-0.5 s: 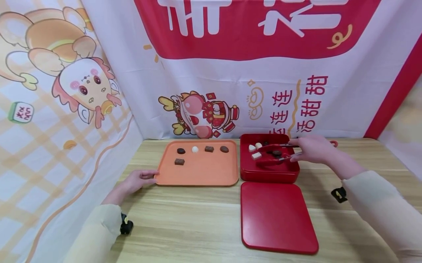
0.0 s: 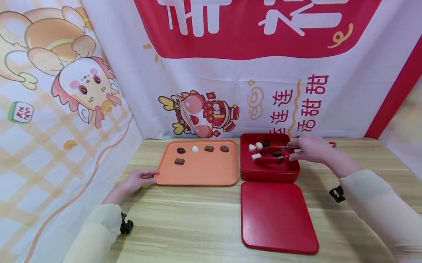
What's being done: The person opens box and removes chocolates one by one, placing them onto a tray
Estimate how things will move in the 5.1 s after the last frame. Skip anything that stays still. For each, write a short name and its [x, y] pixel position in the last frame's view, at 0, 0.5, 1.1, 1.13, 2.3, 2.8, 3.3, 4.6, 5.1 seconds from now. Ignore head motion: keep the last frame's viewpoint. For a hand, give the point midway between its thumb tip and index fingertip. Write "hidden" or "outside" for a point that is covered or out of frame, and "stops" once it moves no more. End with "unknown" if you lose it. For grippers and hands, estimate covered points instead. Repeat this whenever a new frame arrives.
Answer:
red kitchen tongs: [285, 153] [285, 153] [291, 148] [291, 148] [274, 143] [264, 145] [251, 150] [219, 153] [219, 153]
white rectangular chocolate: [256, 156] [255, 157] [255, 148] [254, 148] [239, 143] [228, 146] [219, 153] [194, 158] [194, 159]
right hand: [284, 153] [285, 155] [292, 150] [292, 150] [277, 145] [264, 147] [251, 151] [221, 156] [220, 158]

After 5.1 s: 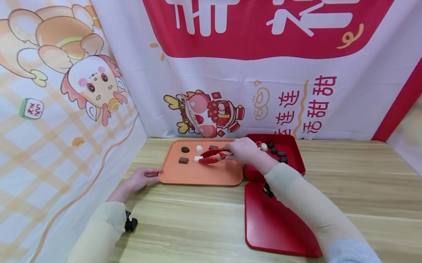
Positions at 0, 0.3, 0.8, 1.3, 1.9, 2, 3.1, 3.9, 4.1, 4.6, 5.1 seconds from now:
red kitchen tongs: [224, 153] [224, 153] [227, 152] [241, 148] [271, 149] [280, 148] [289, 149] [283, 149] stops
right hand: [225, 158] [225, 158] [226, 155] [239, 148] [270, 150] [280, 150] [288, 151] [282, 149] [283, 151] stops

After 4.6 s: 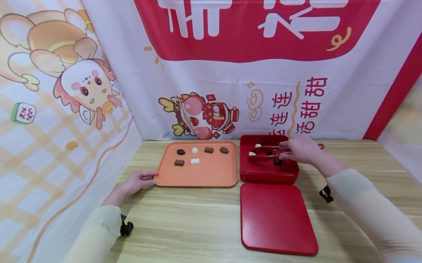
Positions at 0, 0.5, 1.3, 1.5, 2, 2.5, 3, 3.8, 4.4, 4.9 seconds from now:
red kitchen tongs: [278, 151] [279, 151] [288, 146] [285, 145] [273, 146] [258, 149] [247, 151] [237, 153] stops
white heart-shaped chocolate: [252, 153] [253, 153] [256, 145] [252, 144] [241, 146] [227, 151] [220, 155] [212, 158] stops
right hand: [277, 152] [278, 153] [285, 147] [283, 147] [273, 147] [257, 150] [246, 153] [233, 155] [234, 159] [232, 154]

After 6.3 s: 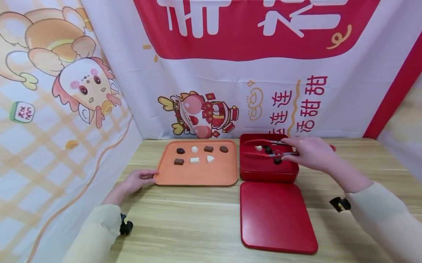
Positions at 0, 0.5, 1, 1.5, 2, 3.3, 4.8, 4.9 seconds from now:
red kitchen tongs: [280, 149] [299, 152] [310, 153] [308, 154] [305, 154] [301, 157] [289, 145] [284, 145]
dark rounded chocolate: [278, 161] [278, 161] [278, 161] [278, 161] [278, 161] [271, 161] [256, 148] [252, 148]
right hand: [279, 151] [297, 154] [305, 155] [306, 157] [303, 157] [297, 160] [287, 147] [283, 145]

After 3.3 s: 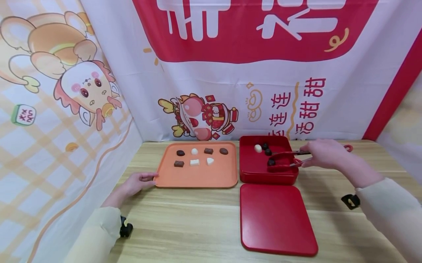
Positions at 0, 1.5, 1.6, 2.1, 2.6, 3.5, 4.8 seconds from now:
red kitchen tongs: [300, 158] [288, 146] [283, 146] [267, 144] [258, 147] [248, 151] [254, 149]
dark rounded chocolate: [271, 162] [256, 150] [252, 149] [237, 147] [230, 152] [225, 158] [225, 160]
right hand: [296, 161] [286, 148] [282, 147] [266, 146] [256, 148] [247, 154] [254, 150]

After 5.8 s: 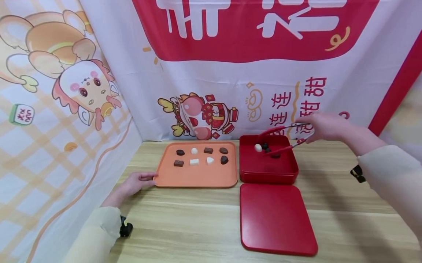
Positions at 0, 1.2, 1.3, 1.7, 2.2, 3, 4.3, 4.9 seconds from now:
red kitchen tongs: [295, 135] [294, 135] [294, 135] [294, 137] [294, 138] [295, 138] [263, 140] [242, 149]
dark brown chocolate block: [276, 156] [276, 156] [276, 156] [274, 154] [275, 155] [272, 155] [233, 151] [213, 158]
right hand: [295, 134] [294, 135] [294, 135] [293, 137] [294, 137] [295, 138] [264, 139] [241, 149]

